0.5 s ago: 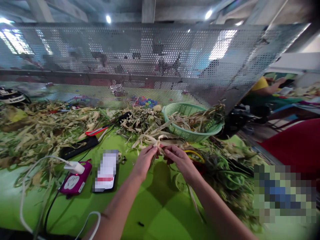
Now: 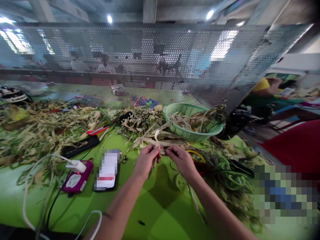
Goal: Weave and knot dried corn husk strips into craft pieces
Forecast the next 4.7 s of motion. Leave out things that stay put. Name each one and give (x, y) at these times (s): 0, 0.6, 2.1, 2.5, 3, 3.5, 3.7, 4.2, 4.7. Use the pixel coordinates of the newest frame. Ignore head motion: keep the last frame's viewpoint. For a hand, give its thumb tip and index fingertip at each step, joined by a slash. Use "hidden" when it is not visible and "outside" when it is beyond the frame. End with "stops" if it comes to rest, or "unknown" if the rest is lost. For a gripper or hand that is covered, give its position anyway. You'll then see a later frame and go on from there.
bundle of pale dried corn husk strips: (158, 145) (158, 147) (158, 147) (159, 149) (158, 150) (164, 153) (165, 154) (166, 154) (163, 151)
left hand: (160, 146)/(162, 151) (159, 146)/(162, 148) (156, 145)/(158, 147) (159, 146)/(160, 151) (160, 148)/(158, 153) (166, 155)/(168, 155) (169, 157)/(170, 158) (169, 156)/(170, 158) (164, 154)/(164, 150)
right hand: (166, 150)/(167, 155) (168, 151)/(168, 148) (164, 154)/(163, 150) (165, 151)/(165, 154) (166, 150)/(168, 154) (166, 150)/(166, 152) (167, 150)/(171, 153) (183, 141)/(184, 144) (173, 149)/(174, 146)

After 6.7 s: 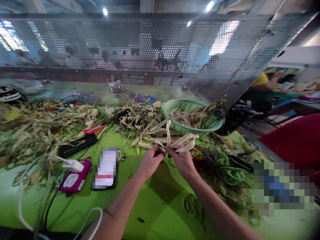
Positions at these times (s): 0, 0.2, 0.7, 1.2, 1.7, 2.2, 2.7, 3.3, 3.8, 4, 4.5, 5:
bundle of pale dried corn husk strips: (168, 145) (169, 144) (168, 146) (170, 141) (174, 143) (179, 142) (175, 141) (173, 143) (178, 141) (201, 133) (186, 140) (228, 138)
left hand: (163, 155)/(164, 156) (162, 155)/(163, 156) (164, 151)/(164, 153) (164, 150)/(164, 152) (168, 153)/(169, 156) (168, 154)/(172, 157) (164, 155)/(165, 160) (167, 153)/(171, 153) (164, 154)/(165, 160) (161, 151)/(160, 157) (163, 157)/(166, 162) (144, 142)/(147, 142)
right hand: (165, 147)/(165, 147) (165, 147)/(166, 148) (167, 147)/(167, 145) (168, 147)/(166, 146) (172, 145)/(171, 147) (175, 143)/(176, 145) (208, 133)/(208, 134) (168, 150)/(166, 150) (179, 143)/(180, 143) (192, 137)/(192, 137) (176, 142)/(174, 147) (209, 133)/(209, 136)

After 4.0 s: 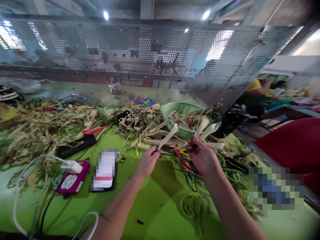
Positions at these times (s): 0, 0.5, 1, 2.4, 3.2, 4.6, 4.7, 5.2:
bundle of pale dried corn husk strips: (199, 135) (184, 142) (224, 140) (171, 143) (171, 145) (173, 151) (173, 151) (172, 154)
left hand: (160, 152)/(159, 158) (162, 158)/(165, 163) (143, 144)/(146, 143) (168, 153)/(167, 155) (169, 154)/(167, 157) (169, 156)/(170, 157) (169, 155)/(170, 154) (170, 155)/(172, 158)
right hand: (190, 138)/(190, 139) (175, 144)/(173, 148) (207, 135)/(206, 138) (174, 148)/(171, 148) (176, 144)/(173, 151) (185, 141)/(183, 142) (183, 142)/(182, 143) (181, 144)/(182, 143)

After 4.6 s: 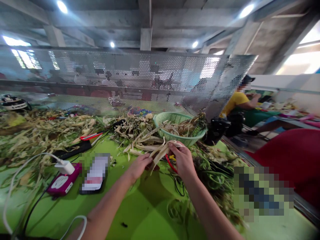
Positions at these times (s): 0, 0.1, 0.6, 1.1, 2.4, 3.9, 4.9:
bundle of pale dried corn husk strips: (160, 153) (159, 153) (159, 156) (158, 156) (158, 150) (152, 150) (152, 150)
right hand: (169, 143)/(168, 145) (167, 143)/(167, 145) (166, 145)/(168, 145) (161, 148)/(164, 148) (157, 150)/(157, 151) (162, 147)/(161, 149) (159, 149)/(161, 148)

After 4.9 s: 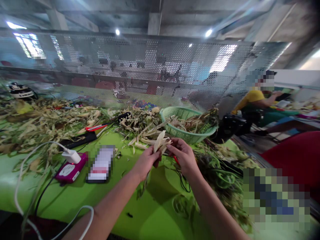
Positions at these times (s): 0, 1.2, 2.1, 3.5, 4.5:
bundle of pale dried corn husk strips: (159, 145) (164, 149) (167, 153) (171, 149) (127, 120)
left hand: (164, 151)/(162, 153) (165, 150)/(171, 161) (173, 162)/(173, 162) (167, 154)/(167, 164) (129, 127)/(130, 132)
right hand: (167, 144)/(169, 143) (171, 144)/(173, 142) (173, 142)/(174, 141) (182, 140)/(188, 136) (153, 197)/(150, 200)

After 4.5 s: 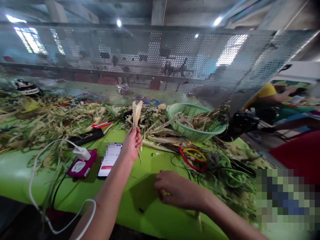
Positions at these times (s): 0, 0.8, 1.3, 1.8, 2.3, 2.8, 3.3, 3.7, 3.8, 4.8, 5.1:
bundle of pale dried corn husk strips: (136, 118) (127, 115) (127, 115) (136, 117) (143, 120) (156, 125) (170, 133) (167, 134) (169, 136) (187, 144) (176, 135)
thin green tying strip: hidden hidden hidden hidden (197, 184) (190, 163) (164, 144) (171, 144) (172, 145) (175, 153) (168, 149)
left hand: (138, 125)/(139, 131) (130, 121)/(132, 128) (130, 122)/(132, 129) (137, 124)/(138, 131) (143, 127)/(144, 134) (154, 135)/(155, 141) (166, 142)/(168, 148) (160, 140)/(161, 148) (161, 141)/(160, 150) (170, 153)/(171, 158) (169, 147)/(168, 152)
right hand: (164, 195)/(160, 197) (133, 204)/(129, 176) outside/(123, 198) outside (201, 185)/(198, 186) (190, 164)/(193, 164) (168, 145)/(166, 147) (175, 145)/(175, 147) (179, 146)/(178, 147) unknown

